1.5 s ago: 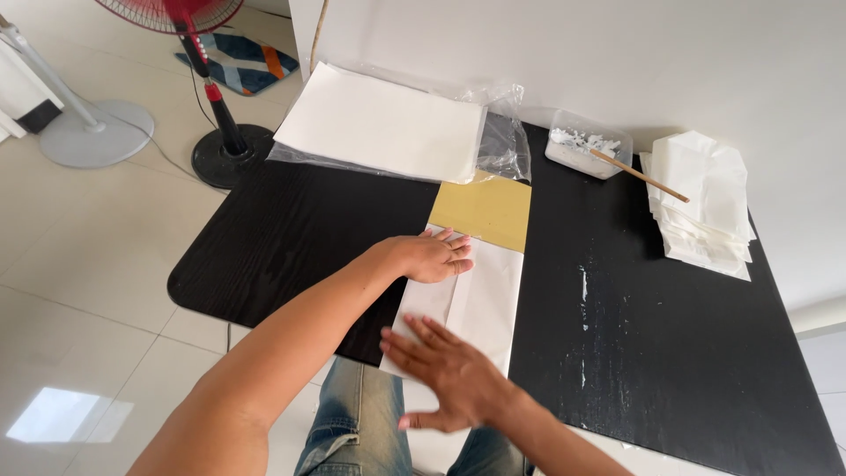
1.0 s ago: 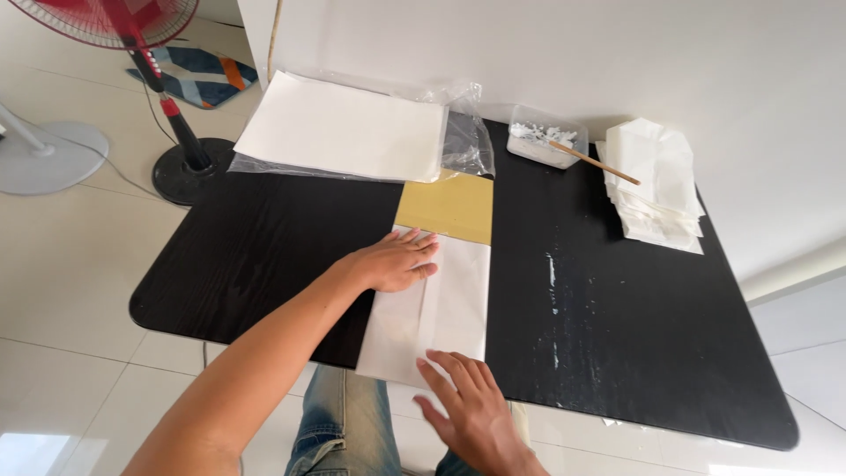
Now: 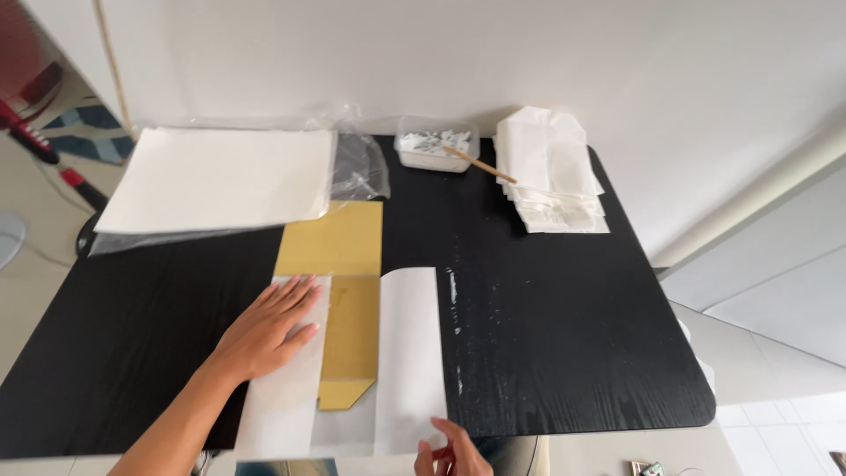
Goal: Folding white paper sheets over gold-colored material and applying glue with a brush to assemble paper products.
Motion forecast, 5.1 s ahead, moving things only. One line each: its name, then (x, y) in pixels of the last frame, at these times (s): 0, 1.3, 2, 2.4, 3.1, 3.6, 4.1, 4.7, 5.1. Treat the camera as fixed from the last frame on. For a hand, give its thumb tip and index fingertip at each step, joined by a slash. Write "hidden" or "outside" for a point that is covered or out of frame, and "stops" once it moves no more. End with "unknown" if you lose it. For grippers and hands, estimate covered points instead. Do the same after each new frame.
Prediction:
white paper sheet: (385, 368) (416, 353) stops
wooden glue brush: (475, 163) (475, 163) (475, 159) (482, 150) (480, 142) (473, 141) (472, 142) (502, 135) (540, 213)
left hand: (313, 328)/(319, 286) (377, 327)/(401, 288) (376, 313)/(403, 286) stops
right hand: (424, 437)/(431, 422) (583, 459)/(584, 452) (485, 149)/(481, 157) (496, 140)/(491, 142) (488, 132)/(484, 133) (484, 130)/(480, 134) (481, 132)/(477, 135) (523, 122)/(512, 133) (563, 229)/(562, 238)

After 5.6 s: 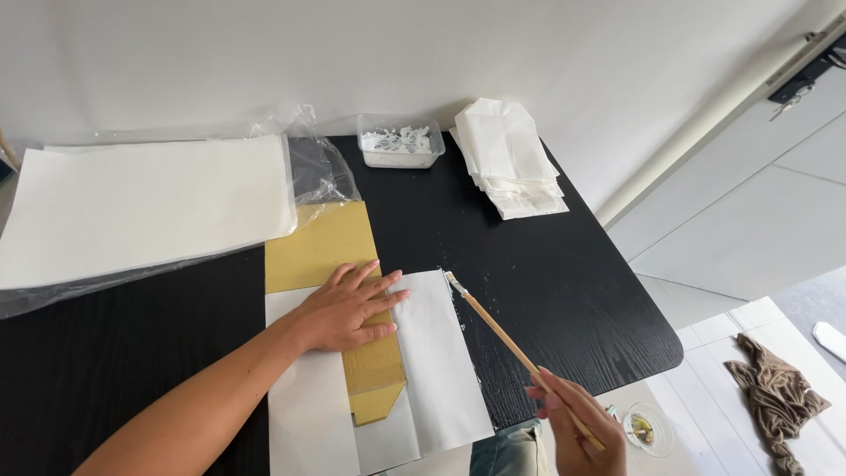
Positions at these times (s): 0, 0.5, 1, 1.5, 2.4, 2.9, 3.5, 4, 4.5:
wooden glue brush: (521, 357) (501, 345) (516, 354) (544, 339) (508, 338) (537, 354) (522, 339) (517, 349) (522, 339)
left hand: (394, 326)/(410, 292) (393, 326)/(409, 293) (393, 326)/(409, 291) (394, 329)/(408, 293) (424, 321)/(434, 293) (423, 320)/(433, 292) (421, 333)/(434, 301) stops
right hand: (549, 398)/(541, 370) (521, 381)/(514, 355) (545, 383)/(528, 362) (570, 376)/(561, 354) (532, 367)/(521, 349) (567, 376)/(551, 367) (538, 351)/(538, 360) (529, 360)/(533, 374) (537, 348)/(538, 365)

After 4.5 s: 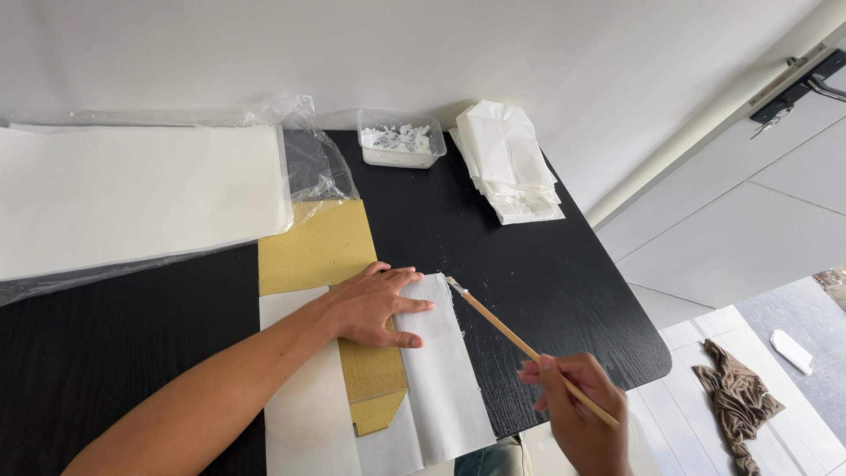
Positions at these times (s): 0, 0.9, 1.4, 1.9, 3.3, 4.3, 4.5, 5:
wooden glue brush: (529, 350) (537, 351) (553, 370) (556, 400) (517, 348) (515, 337) (530, 362) (543, 373)
left hand: (423, 343)/(433, 307) (423, 345)/(434, 308) (422, 344)/(434, 307) (423, 344)/(434, 308) (423, 345)/(427, 291) stops
right hand: (544, 361)/(544, 377) (556, 356)/(553, 376) (574, 371)/(571, 393) (573, 399)/(573, 428) (528, 369)/(519, 353) (526, 359)/(517, 350) (543, 383)/(531, 377) (555, 401)/(548, 383)

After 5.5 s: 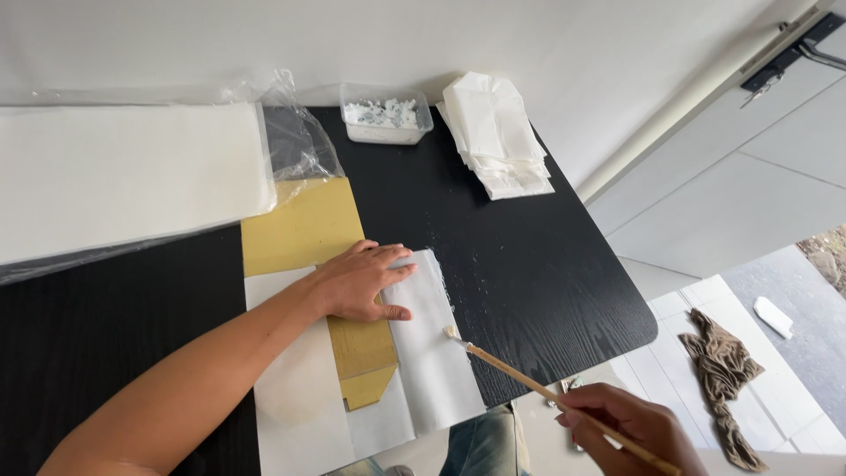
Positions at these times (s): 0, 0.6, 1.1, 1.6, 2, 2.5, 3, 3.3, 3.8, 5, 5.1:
wooden glue brush: (555, 398) (542, 389) (574, 443) outside (566, 217) (443, 125) (431, 124) (435, 122) (575, 278) outside outside
right hand: (566, 424)/(558, 408) (567, 399)/(548, 395) (616, 453)/(595, 446) (654, 468)/(637, 464) (574, 229)/(574, 218) (446, 134)/(437, 124) (435, 128)/(429, 122) (441, 125)/(434, 120) (616, 299)/(599, 283) outside outside

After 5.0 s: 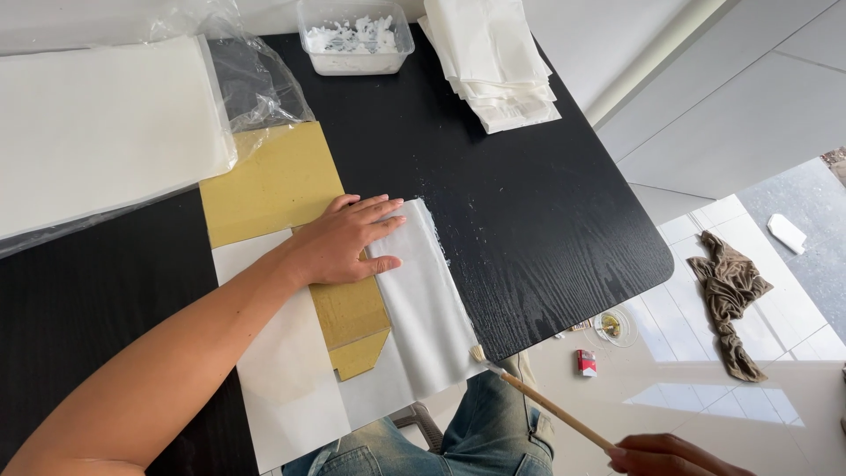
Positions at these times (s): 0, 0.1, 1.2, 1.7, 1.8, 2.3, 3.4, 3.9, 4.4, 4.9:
wooden glue brush: (582, 428) (584, 433) (601, 443) (575, 392) (569, 391) (595, 447) (586, 435) outside (590, 437) (610, 436)
right hand: outside/(604, 457) outside/(612, 456) (634, 467)/(617, 463) (597, 399)/(585, 391) (589, 400)/(578, 392) (638, 461)/(624, 458) outside/(609, 451) outside (614, 465)/(595, 457) (662, 472)/(634, 451)

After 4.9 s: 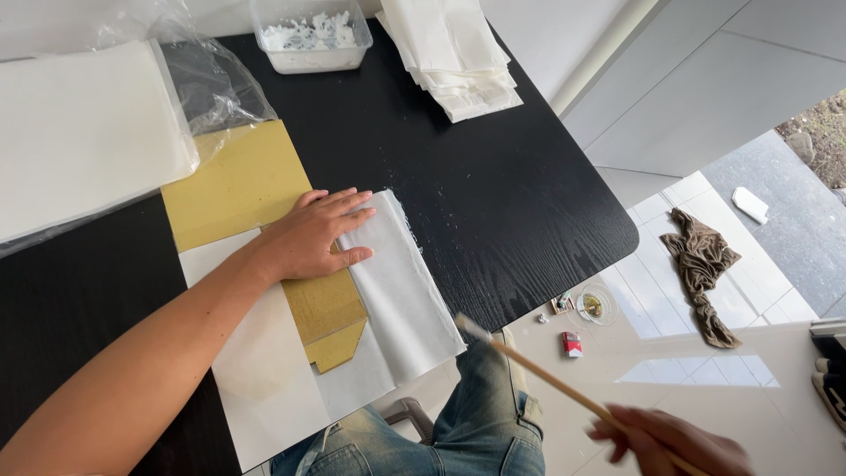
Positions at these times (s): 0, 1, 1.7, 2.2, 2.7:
wooden glue brush: (582, 399) (569, 430) (486, 281) (461, 266) (503, 326)
right hand: (630, 427)/(604, 412) (596, 438)/(580, 439) (490, 301)/(486, 277) (464, 287)/(461, 267) (506, 342)/(496, 322)

